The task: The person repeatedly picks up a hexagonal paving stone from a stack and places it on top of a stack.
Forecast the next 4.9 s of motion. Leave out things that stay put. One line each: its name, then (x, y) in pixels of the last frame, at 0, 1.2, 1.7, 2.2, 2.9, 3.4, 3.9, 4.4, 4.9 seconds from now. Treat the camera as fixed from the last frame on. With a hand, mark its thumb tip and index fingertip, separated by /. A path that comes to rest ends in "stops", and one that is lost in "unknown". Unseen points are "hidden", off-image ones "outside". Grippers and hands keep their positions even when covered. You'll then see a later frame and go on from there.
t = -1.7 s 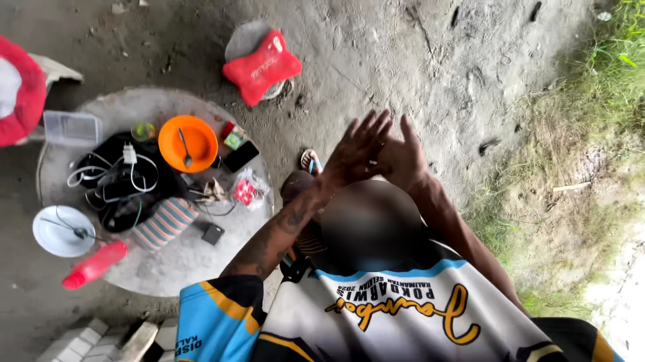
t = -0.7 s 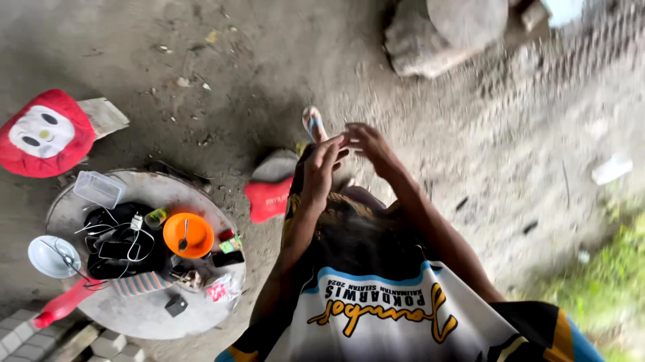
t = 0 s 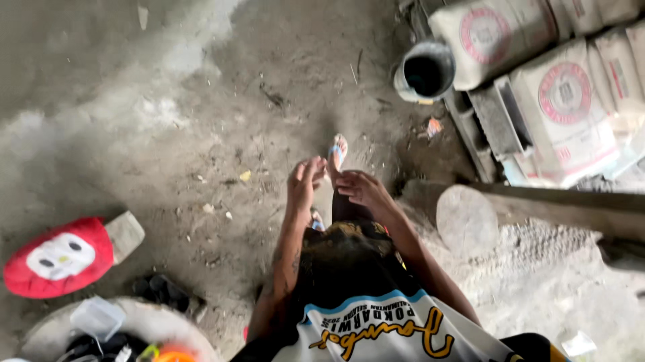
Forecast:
left hand: (315, 159)/(320, 156) outside outside outside outside outside outside outside outside
right hand: (355, 173)/(343, 171) outside outside outside outside outside outside outside outside

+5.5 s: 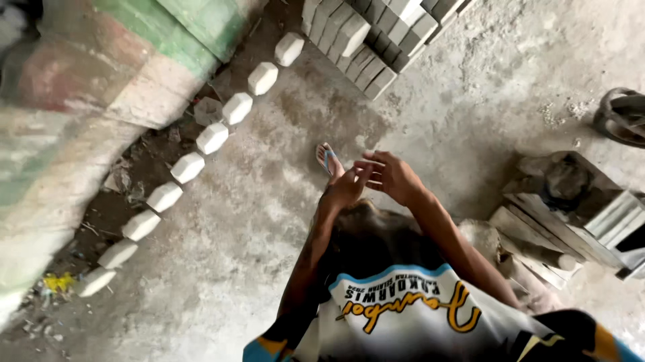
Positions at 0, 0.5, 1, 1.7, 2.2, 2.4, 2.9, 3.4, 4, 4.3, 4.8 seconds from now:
dark hexagonal paving stone: (365, 68) (365, 68) (365, 68) (367, 81) (378, 65) (372, 59) (333, 92) (326, 214) (301, 334) outside outside
left hand: (365, 184)/(366, 175) (326, 31)/(314, 46) (337, 12)/(331, 28) (333, 66)/(335, 72) (331, 18)/(338, 22) (325, 32)/(334, 28) (322, 127)/(328, 120) (348, 269)/(349, 258) outside outside outside
right hand: (376, 156)/(362, 159) outside/(341, 5) (364, 15)/(368, 26) (369, 21)/(373, 34) outside/(386, 10) outside/(370, 1) (283, 49)/(295, 66) (304, 210)/(287, 220) outside outside outside

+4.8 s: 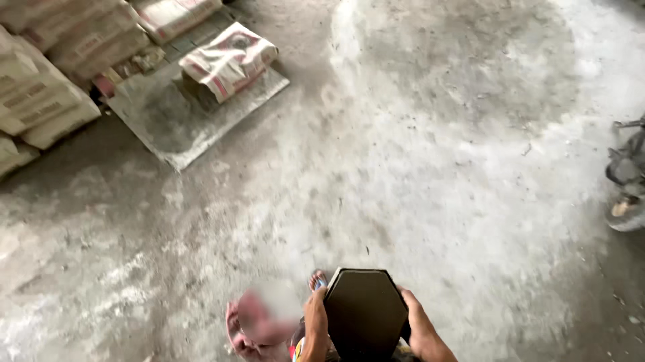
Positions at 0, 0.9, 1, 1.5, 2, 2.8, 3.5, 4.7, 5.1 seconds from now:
dark hexagonal paving stone: (365, 313) (335, 52) (335, 42) outside outside outside outside outside outside
left hand: (323, 288)/(334, 297) (305, 55)/(306, 62) (305, 37)/(306, 45) outside/(318, 3) outside outside outside outside outside
right hand: (398, 287)/(383, 290) (357, 49)/(346, 56) (357, 41)/(347, 47) outside outside outside outside outside outside

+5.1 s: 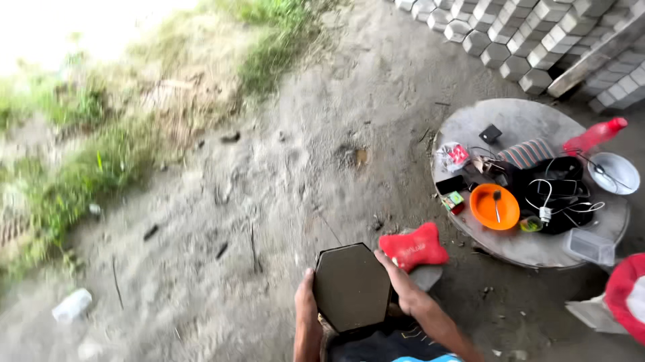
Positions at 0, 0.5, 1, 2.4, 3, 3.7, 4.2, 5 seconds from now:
dark hexagonal paving stone: (351, 288) (358, 146) (395, 68) outside outside outside outside outside
left hand: (310, 269)/(324, 276) (337, 90)/(341, 106) (384, 4)/(389, 16) outside outside outside outside outside
right hand: (376, 250)/(363, 259) (393, 93)/(389, 111) (436, 7)/(437, 23) outside outside outside outside outside

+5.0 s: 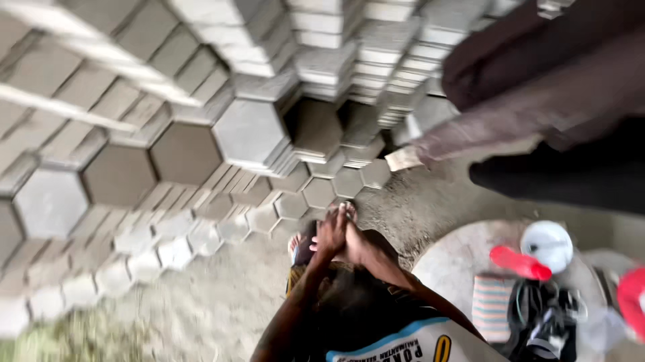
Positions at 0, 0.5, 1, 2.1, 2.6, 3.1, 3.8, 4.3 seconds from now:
left hand: (346, 212)/(348, 208) (339, 246)/(337, 256) outside outside outside outside outside outside
right hand: (394, 234)/(376, 235) (364, 295)/(376, 280) outside outside outside outside outside outside

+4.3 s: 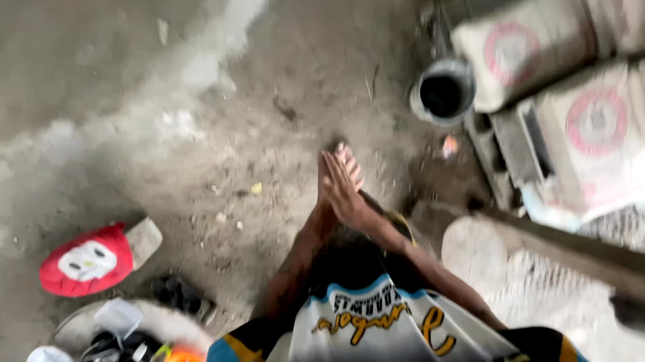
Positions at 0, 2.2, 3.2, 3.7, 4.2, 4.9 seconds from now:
left hand: (324, 182)/(327, 150) outside outside outside outside outside
right hand: (331, 173)/(331, 148) outside outside outside outside outside

